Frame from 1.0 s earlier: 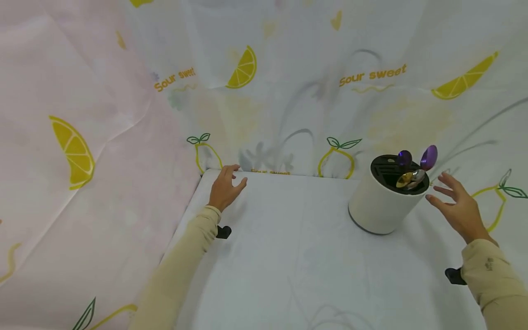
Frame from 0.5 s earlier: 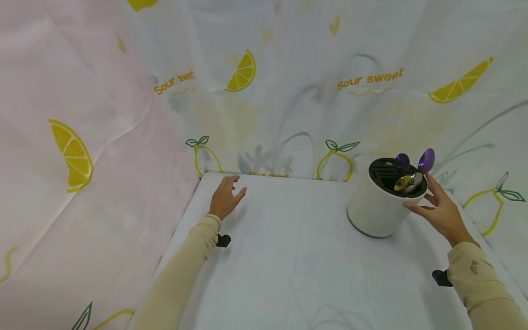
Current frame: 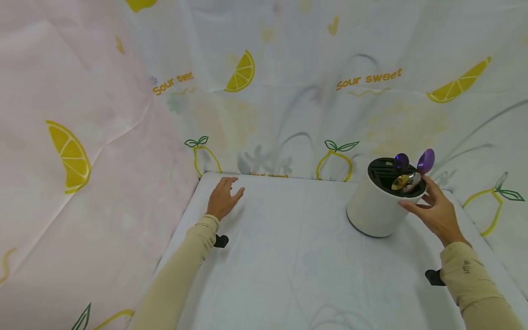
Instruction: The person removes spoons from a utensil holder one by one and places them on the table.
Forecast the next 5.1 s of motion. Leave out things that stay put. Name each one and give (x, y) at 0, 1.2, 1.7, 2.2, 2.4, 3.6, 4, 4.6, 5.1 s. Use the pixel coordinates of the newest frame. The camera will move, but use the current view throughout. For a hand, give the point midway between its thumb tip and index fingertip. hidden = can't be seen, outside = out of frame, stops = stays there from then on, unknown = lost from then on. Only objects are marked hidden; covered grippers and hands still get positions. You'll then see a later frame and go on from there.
gold spoon: (400, 182) (400, 182) (400, 182) (400, 182) (400, 182) (414, 170) (396, 161) (354, 155) (319, 173)
left hand: (236, 185) (315, 171) (359, 177) (381, 183) (388, 182) (405, 170) (392, 141) (343, 129) (309, 146)

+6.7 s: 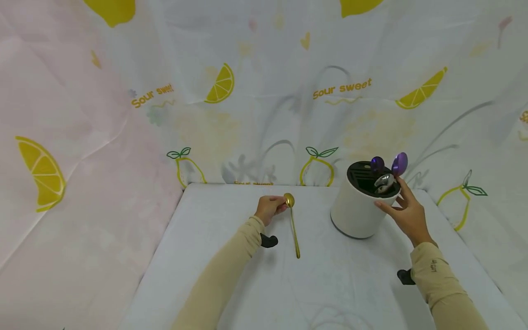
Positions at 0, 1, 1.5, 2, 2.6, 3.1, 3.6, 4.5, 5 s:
gold spoon: (293, 225) (287, 239) (285, 241) (288, 260) stops
left hand: (282, 199) (283, 215) (281, 217) (279, 214) (304, 191) (344, 177) (359, 179) (379, 180) (378, 173)

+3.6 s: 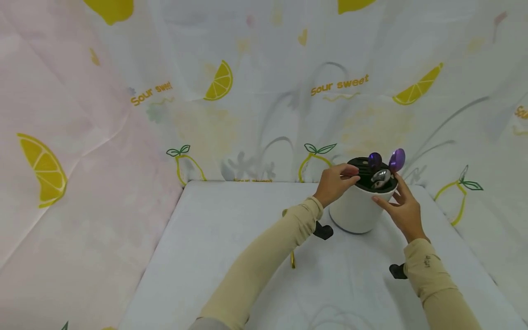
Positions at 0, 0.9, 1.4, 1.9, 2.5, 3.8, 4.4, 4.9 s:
silver spoon with black patterned handle: (380, 177) (383, 176) (379, 172) (377, 161) (342, 148) (270, 190) (266, 213) (265, 223)
left hand: (356, 174) (376, 176) (375, 168) (378, 147) (332, 126) (260, 170) (252, 186) (252, 195)

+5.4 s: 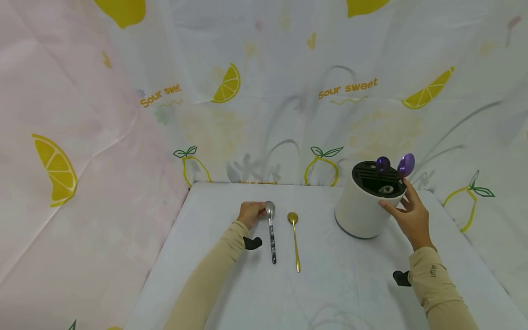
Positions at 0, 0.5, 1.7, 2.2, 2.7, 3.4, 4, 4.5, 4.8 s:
left hand: (261, 205) (264, 210) (261, 214) (264, 201) (297, 185) (350, 180) (371, 185) (380, 188) (383, 188)

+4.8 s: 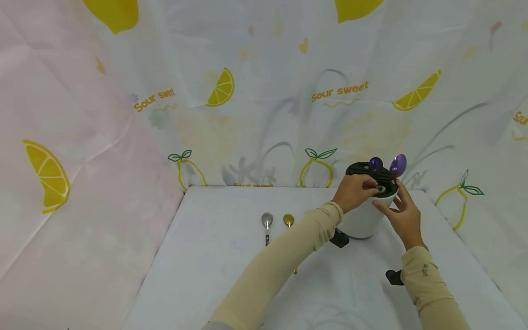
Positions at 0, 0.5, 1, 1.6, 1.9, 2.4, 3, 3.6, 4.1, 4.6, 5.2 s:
small silver spoon: (382, 189) (381, 189) (381, 186) (381, 170) (379, 162) (343, 166) (296, 181) (268, 195) (252, 211) (244, 222) (242, 230)
left hand: (376, 189) (375, 189) (379, 183) (383, 157) (378, 144) (336, 142) (288, 155) (257, 168) (241, 182) (234, 197) (233, 207)

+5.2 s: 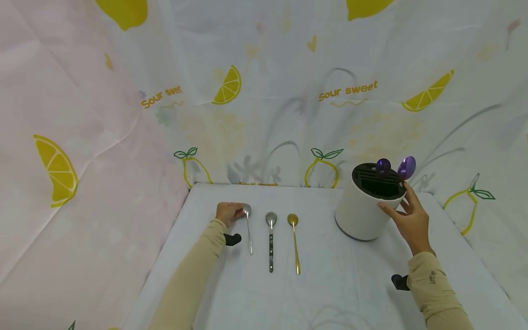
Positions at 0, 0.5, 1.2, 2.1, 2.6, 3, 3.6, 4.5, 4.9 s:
left hand: (238, 206) (239, 208) (237, 209) (238, 203) (255, 191) (279, 180) (330, 168) (377, 169) (377, 170)

